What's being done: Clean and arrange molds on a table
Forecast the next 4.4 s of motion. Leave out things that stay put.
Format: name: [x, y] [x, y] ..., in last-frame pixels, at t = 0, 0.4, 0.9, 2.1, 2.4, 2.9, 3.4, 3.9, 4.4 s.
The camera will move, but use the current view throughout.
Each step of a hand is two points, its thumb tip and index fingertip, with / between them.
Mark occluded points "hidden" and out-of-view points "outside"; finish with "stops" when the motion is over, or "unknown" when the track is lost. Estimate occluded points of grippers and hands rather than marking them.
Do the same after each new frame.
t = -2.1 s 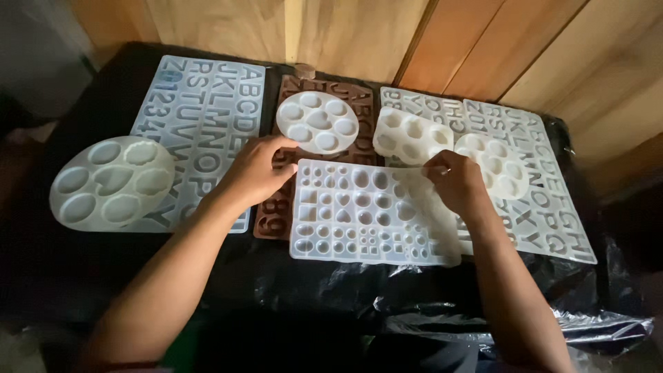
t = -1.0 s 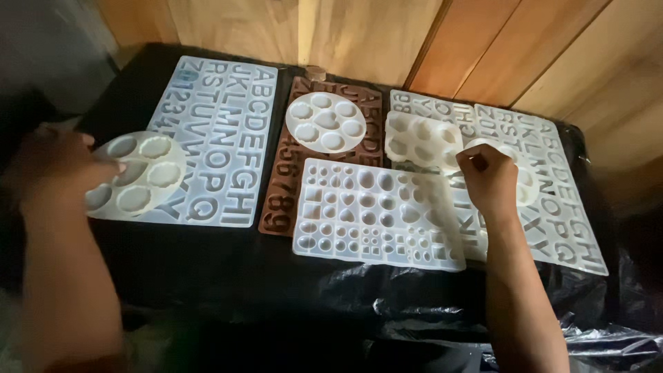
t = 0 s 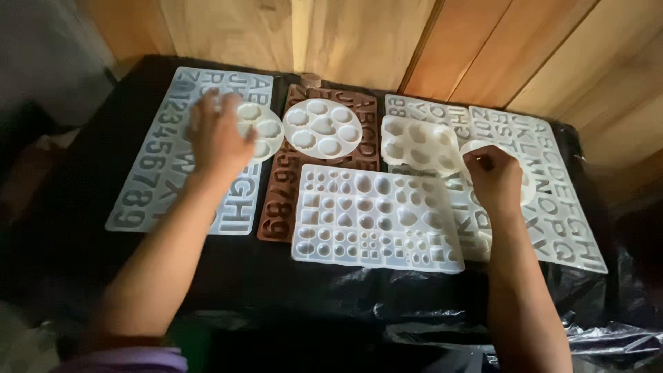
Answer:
cream round mold with heart center: [237, 132] [226, 127] [220, 128] [228, 131] stops
translucent rectangular gem mold: [375, 219] [375, 219] [375, 219] [375, 219] [380, 219] [376, 250] [379, 269] stops
small white round multi-cavity mold: [500, 173] [500, 173] [500, 173] [500, 173] [500, 173] [500, 173] [500, 173] [492, 168] [499, 158]
left hand: [254, 136]/[235, 101] [273, 142]/[248, 118] [260, 147]/[254, 135] [302, 162]/[298, 158] [317, 178]/[307, 171] [310, 202]/[303, 193] [316, 217]/[306, 208] [307, 181]/[314, 165] [308, 183]/[313, 161]
right hand: [470, 160]/[470, 158] [467, 160]/[466, 157] [468, 161]/[465, 158] [439, 171]/[440, 163] [440, 170]/[441, 156] [425, 219]/[438, 196] [445, 238]/[451, 225] [471, 184]/[477, 169] [426, 166]/[423, 141]

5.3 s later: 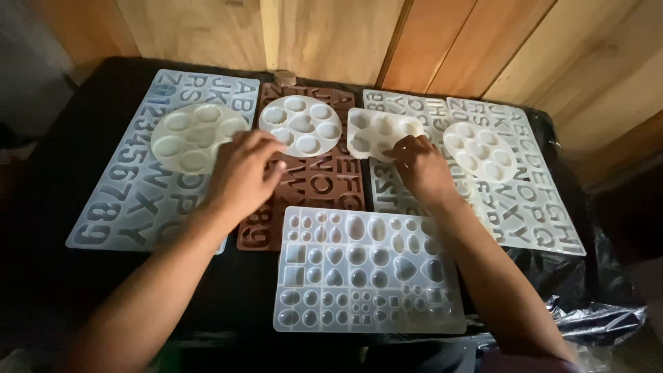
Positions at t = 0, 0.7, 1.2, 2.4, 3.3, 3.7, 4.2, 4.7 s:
cream round mold with heart center: [200, 138] [199, 121] [199, 117] [141, 114] stops
white round mold with heart center: [300, 125] [300, 125] [300, 125] [295, 134] [257, 171] stops
pale blue alphabet mold: [169, 159] [169, 159] [169, 159] [169, 159] [169, 159] [166, 160] [115, 155] [108, 153]
left hand: [281, 164]/[285, 152] [222, 146]/[224, 145] [232, 148]/[235, 135] [277, 171]/[283, 156] [145, 140]/[138, 126] [119, 146]/[108, 154] [50, 150]/[45, 153] [68, 139]/[28, 124]
right hand: [396, 162]/[388, 156] [399, 161]/[391, 160] [401, 165]/[392, 158] [403, 167]/[398, 159] [407, 168]/[399, 158] stops

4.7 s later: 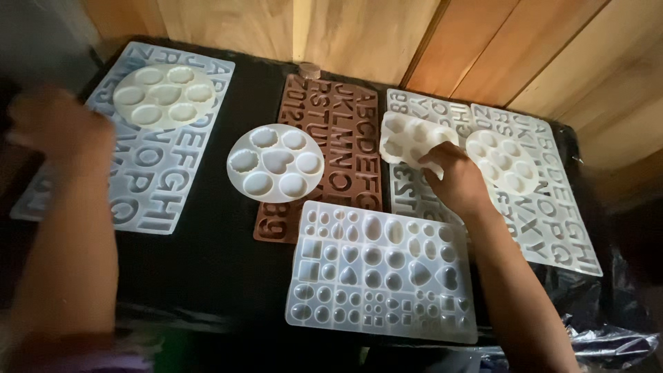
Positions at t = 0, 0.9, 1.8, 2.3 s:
white round mold with heart center: [276, 163] [293, 162] [228, 153] [255, 132]
brown alphabet mold: [323, 159] [323, 159] [262, 152] [263, 155]
left hand: [93, 116]/[57, 98] [291, 150]/[272, 138] [222, 140]/[200, 112] [241, 97]/[224, 88]

